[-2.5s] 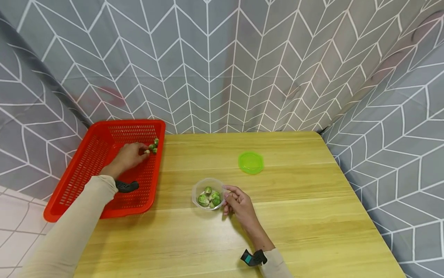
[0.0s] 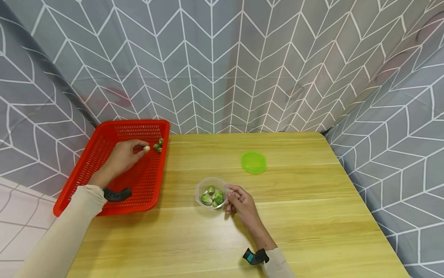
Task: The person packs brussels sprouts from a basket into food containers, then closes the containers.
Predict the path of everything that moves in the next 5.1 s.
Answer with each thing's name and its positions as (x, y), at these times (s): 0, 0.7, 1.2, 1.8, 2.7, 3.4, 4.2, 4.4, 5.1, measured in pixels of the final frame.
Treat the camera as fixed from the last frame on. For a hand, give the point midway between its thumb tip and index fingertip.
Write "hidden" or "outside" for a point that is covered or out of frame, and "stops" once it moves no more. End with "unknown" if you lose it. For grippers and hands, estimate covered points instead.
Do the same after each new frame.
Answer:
small pale brussels sprout: (146, 148) (161, 149) (173, 155) (193, 167) (211, 187) (213, 196) (213, 201) stops
left hand: (144, 149) (158, 150) (171, 156) (192, 169) (210, 190) (213, 200) (212, 205) stops

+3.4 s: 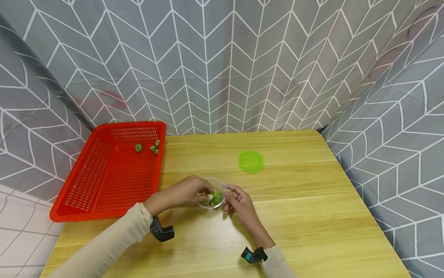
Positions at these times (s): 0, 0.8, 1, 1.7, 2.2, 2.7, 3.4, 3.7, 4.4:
left hand: (210, 200) (209, 205) (209, 205) (210, 206) (209, 206) (203, 191) (183, 171) (173, 164) (153, 154)

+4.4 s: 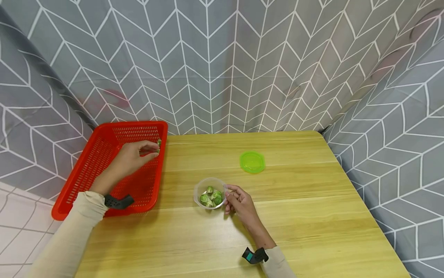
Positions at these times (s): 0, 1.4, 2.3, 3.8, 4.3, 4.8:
left hand: (154, 152) (135, 146) stops

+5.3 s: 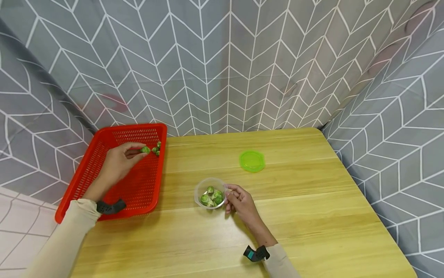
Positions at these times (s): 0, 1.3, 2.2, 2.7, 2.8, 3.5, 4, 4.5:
round green brussels sprout: (146, 150) (196, 174) (212, 191) stops
left hand: (143, 151) (195, 177) (212, 194) (212, 198) (212, 197) (200, 176) (176, 159) (162, 154)

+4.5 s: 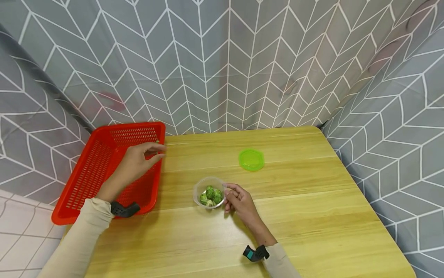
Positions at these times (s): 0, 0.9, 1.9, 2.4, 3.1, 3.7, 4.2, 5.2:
green brussels sprout: (153, 149) (153, 149) (155, 148) (154, 148) (152, 148) (144, 148) (142, 150) (150, 158)
left hand: (160, 153) (146, 147) (151, 147) (151, 149) (148, 150) (140, 149) (138, 152) (147, 160)

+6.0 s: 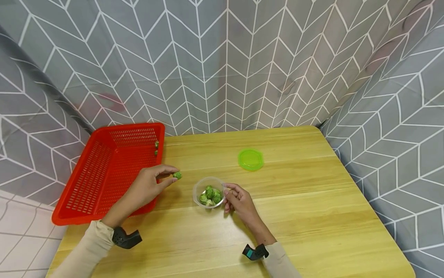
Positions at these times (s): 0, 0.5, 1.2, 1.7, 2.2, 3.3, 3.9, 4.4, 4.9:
green brussels sprout: (178, 175) (192, 186) (208, 198) stops
left hand: (175, 178) (190, 188) (208, 202) (211, 205) (211, 205) (180, 169) (154, 144) (148, 138) (152, 143)

